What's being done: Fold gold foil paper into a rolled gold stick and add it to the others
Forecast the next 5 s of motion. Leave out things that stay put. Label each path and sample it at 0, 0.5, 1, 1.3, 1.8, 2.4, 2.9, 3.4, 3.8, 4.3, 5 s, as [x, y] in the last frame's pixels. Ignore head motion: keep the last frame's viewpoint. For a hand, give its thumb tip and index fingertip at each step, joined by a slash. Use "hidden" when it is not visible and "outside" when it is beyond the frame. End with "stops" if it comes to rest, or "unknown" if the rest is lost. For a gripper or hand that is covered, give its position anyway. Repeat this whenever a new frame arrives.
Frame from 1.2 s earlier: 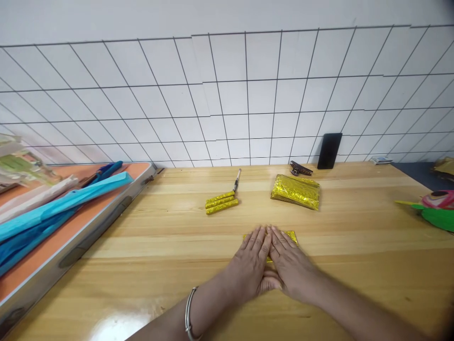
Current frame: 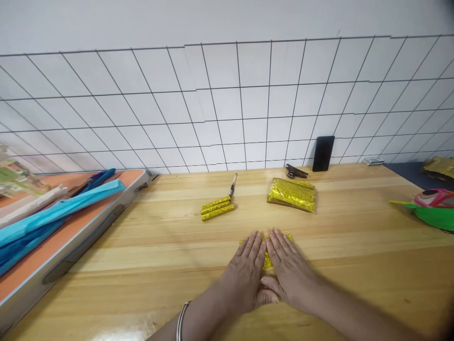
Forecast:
right hand: [260, 279]/[266, 241] [261, 279]/[267, 242] [266, 277]/[269, 241] [269, 272]/[269, 239] [268, 269]/[268, 235] unknown

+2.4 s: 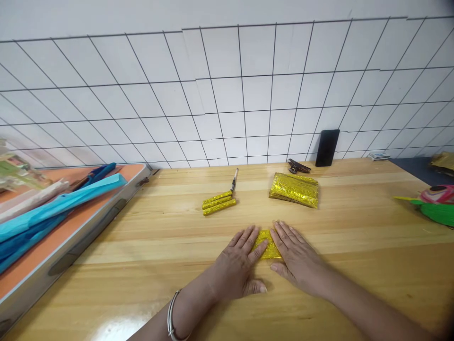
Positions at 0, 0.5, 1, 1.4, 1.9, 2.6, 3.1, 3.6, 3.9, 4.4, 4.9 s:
left hand: [266, 294]/[269, 243] [258, 293]/[257, 240] [261, 276]/[252, 229] [274, 297]/[272, 242] [275, 300]/[272, 241] unknown

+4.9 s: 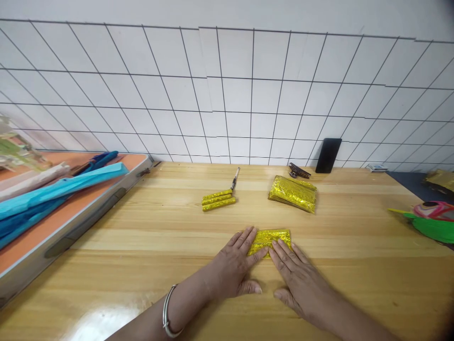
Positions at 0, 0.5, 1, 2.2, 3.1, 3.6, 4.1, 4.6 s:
left hand: [261, 294]/[269, 248] [243, 274]/[257, 256] [231, 258]/[240, 254] [263, 265]/[268, 236] [257, 211]/[261, 201] [265, 227]/[264, 209] [261, 249]/[269, 224] [255, 262]/[263, 236]
right hand: [278, 289]/[270, 252] [278, 288]/[270, 253] [278, 288]/[270, 253] [282, 283]/[274, 249] [280, 218]/[266, 211] [270, 223]/[266, 211] [269, 238]/[263, 220] [272, 259]/[264, 233]

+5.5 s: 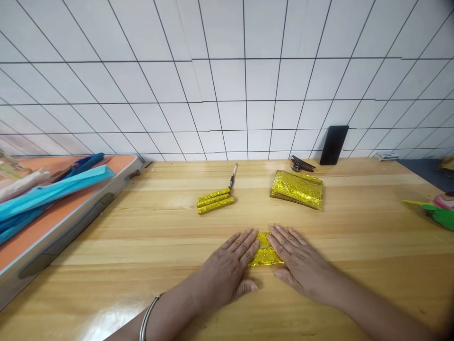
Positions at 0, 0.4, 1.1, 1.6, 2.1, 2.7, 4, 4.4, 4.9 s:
left hand: [258, 287]/[262, 244] [251, 271]/[261, 244] [259, 283]/[264, 248] [255, 282]/[262, 248] [249, 266]/[261, 247] [258, 297]/[264, 251] [251, 263]/[258, 256] [249, 259]/[254, 259] [249, 260]/[252, 261]

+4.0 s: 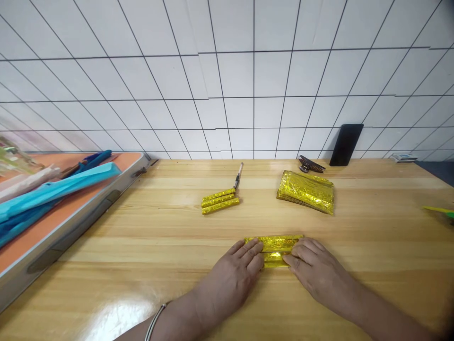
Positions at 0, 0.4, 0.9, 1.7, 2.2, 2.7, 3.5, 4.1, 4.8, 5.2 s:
left hand: [258, 270]/[265, 262] [255, 266]/[261, 266] [255, 268]/[258, 269] [270, 272]/[282, 255] [262, 264]/[280, 257] [277, 274]/[287, 254] [274, 284]/[279, 281] [269, 277]/[274, 276] [271, 285]/[279, 279] [271, 275]/[273, 276]
right hand: [294, 267]/[286, 264] [295, 265]/[291, 268] [298, 265]/[302, 272] [297, 280]/[295, 288] [304, 267]/[287, 260] [300, 268]/[288, 267] [297, 275]/[289, 278] [294, 274]/[289, 275] [296, 278]/[289, 278] [295, 272]/[292, 276]

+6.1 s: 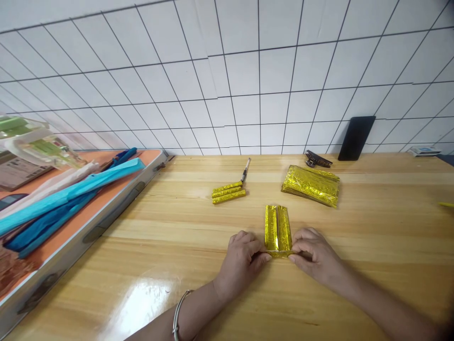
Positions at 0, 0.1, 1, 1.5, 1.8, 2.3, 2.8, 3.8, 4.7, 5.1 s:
left hand: [270, 255]/[265, 257] [270, 253]/[264, 256] [271, 259]/[271, 258] [271, 261]/[271, 258] [271, 253]/[269, 255] [270, 251]/[266, 254] [269, 252]/[264, 255] [279, 273]/[288, 268] [278, 278]/[290, 263] [291, 301]/[291, 264]

